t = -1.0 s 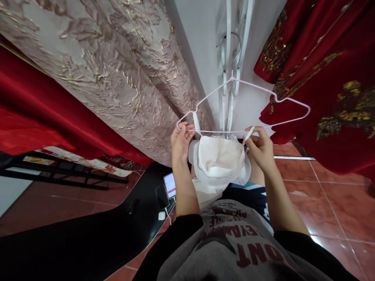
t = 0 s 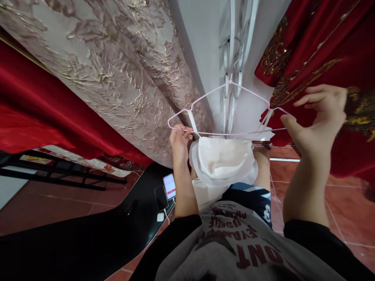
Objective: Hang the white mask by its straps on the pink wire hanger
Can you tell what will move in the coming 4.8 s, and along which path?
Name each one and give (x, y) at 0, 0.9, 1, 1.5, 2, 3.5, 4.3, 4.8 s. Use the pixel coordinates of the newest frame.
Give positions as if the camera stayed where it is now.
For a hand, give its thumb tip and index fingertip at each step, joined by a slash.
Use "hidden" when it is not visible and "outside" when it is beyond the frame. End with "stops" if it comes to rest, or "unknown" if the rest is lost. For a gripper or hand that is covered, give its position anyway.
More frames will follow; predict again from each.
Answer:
left hand: (180, 122)/(183, 130) (187, 130)/(181, 127) (201, 128)/(197, 128) (149, 129)/(156, 121) (192, 129)/(198, 131) (198, 131)/(201, 136) (200, 128)/(196, 120) (190, 129)/(192, 131)
right hand: (280, 114)/(291, 108) (230, 146)/(233, 135) (231, 144)/(233, 135) (242, 129)/(237, 133) (244, 137)/(235, 133) (237, 137)/(237, 130) (235, 145)/(242, 136) (233, 148)/(239, 135)

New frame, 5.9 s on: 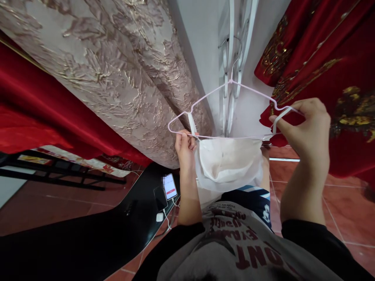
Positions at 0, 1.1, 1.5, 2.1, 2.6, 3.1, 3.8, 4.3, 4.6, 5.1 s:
white mask with straps: (229, 162) (223, 159) (216, 159) (225, 159) (223, 159) (228, 157) (234, 157) (220, 162) (212, 164) (219, 165)
left hand: (184, 128)/(187, 137) (205, 141)/(206, 143) (158, 121)/(157, 116) (192, 129)/(196, 138) (191, 128)/(194, 138) (193, 128)/(196, 138) (194, 131)/(197, 139) (193, 136)/(195, 136) (168, 138)/(162, 133) (193, 114)/(193, 125)
right hand: (270, 116)/(281, 115) (228, 140)/(225, 133) (231, 141)/(226, 135) (258, 138)/(267, 125) (254, 134)/(249, 136) (288, 111)/(289, 101) (306, 121)/(321, 109) (233, 139)/(229, 137) (238, 140)/(235, 136) (234, 145)/(231, 138)

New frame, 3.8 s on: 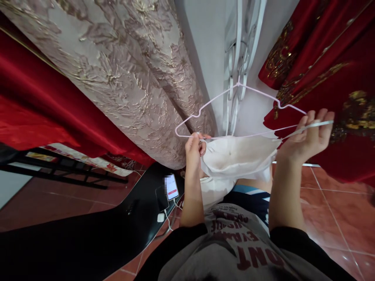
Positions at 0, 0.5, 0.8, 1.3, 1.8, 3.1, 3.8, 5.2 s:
white mask with straps: (237, 158) (223, 162) (215, 164) (222, 165) (227, 163) (224, 160) (223, 160) (230, 160)
left hand: (198, 131)/(201, 139) (197, 136)/(199, 136) (172, 138)/(167, 133) (198, 115)/(198, 126) (191, 126)/(194, 138) (189, 130)/(189, 134) (209, 137)/(205, 131) (198, 130)/(200, 139)
right hand: (311, 124)/(327, 112) (238, 140)/(233, 138) (242, 141)/(239, 137) (238, 146)/(235, 139) (261, 140)/(263, 127) (231, 148)/(231, 135) (229, 148)/(229, 134) (265, 135)/(266, 130)

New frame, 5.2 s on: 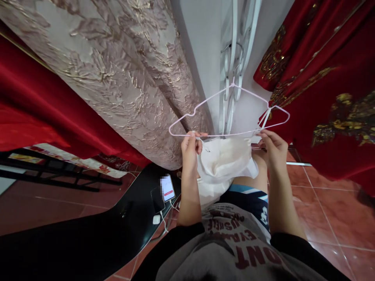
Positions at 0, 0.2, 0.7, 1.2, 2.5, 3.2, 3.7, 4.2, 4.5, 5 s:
white mask with straps: (226, 160) (225, 160) (228, 155) (220, 163) (227, 161) (225, 162) (222, 160) (209, 161) (221, 160) (227, 160)
left hand: (195, 130)/(197, 139) (194, 130)/(197, 139) (188, 129)/(192, 137) (193, 134)/(193, 132) (187, 127)/(192, 135) (187, 126)/(191, 134) (201, 143)/(207, 144) (175, 131)/(167, 123) (191, 130)/(195, 136) (193, 131)/(196, 137)
right hand: (260, 135)/(261, 131) (256, 133)/(257, 136) (294, 108)/(305, 98) (244, 134)/(245, 133) (269, 135)/(284, 123) (262, 124)/(271, 103) (229, 146)/(228, 134) (224, 150)/(222, 136) (239, 145)/(245, 129) (257, 136)/(261, 132)

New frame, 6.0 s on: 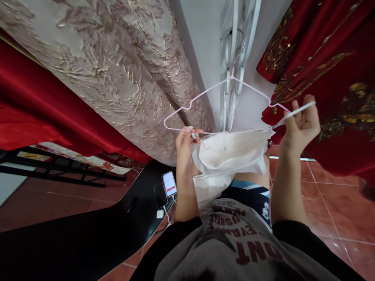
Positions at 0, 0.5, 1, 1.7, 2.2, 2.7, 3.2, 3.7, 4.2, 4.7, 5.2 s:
white mask with straps: (230, 153) (221, 161) (214, 159) (219, 159) (241, 157) (230, 158) (229, 158) (229, 158) (227, 157) (223, 158) (227, 155)
left hand: (189, 124)/(193, 134) (196, 129)/(199, 133) (181, 125)/(177, 122) (194, 130)/(197, 132) (193, 130)/(197, 136) (196, 129)/(199, 136) (194, 129)/(198, 136) (194, 129)/(198, 137) (197, 130)/(203, 133) (161, 124)/(170, 120) (196, 128)/(198, 135)
right hand: (285, 113)/(309, 99) (235, 143)/(236, 134) (237, 144)/(239, 135) (233, 146)/(237, 135) (289, 130)/(310, 115) (262, 126)/(283, 100) (267, 120)/(276, 109) (268, 109)/(267, 105) (246, 138)/(247, 126) (242, 138)/(240, 131) (249, 140)/(253, 126)

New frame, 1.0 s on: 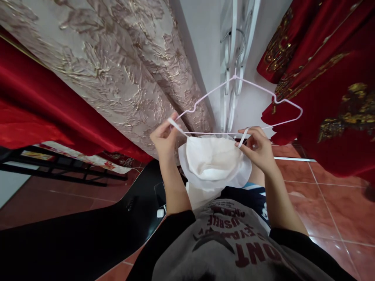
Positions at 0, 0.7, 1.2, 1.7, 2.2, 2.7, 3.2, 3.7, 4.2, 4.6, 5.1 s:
white mask with straps: (213, 158) (219, 159) (240, 157) (229, 158) (228, 157) (228, 157) (226, 157) (222, 158) (226, 155) (225, 156) (234, 151)
left hand: (181, 124)/(177, 122) (194, 130)/(196, 131) (192, 129)/(196, 136) (195, 129)/(198, 136) (194, 129)/(198, 136) (193, 128)/(197, 137) (197, 130)/(202, 133) (160, 124)/(170, 119) (195, 128)/(197, 134) (192, 128)/(195, 135) (190, 128)/(192, 136)
right hand: (236, 143)/(239, 135) (232, 145)/(236, 134) (288, 129)/(310, 115) (261, 126)/(281, 100) (266, 120)/(275, 109) (266, 109)/(266, 105) (246, 138)/(246, 126) (241, 138)/(240, 130) (248, 140)/(253, 126) (263, 121)/(260, 122) (257, 117)/(262, 99)

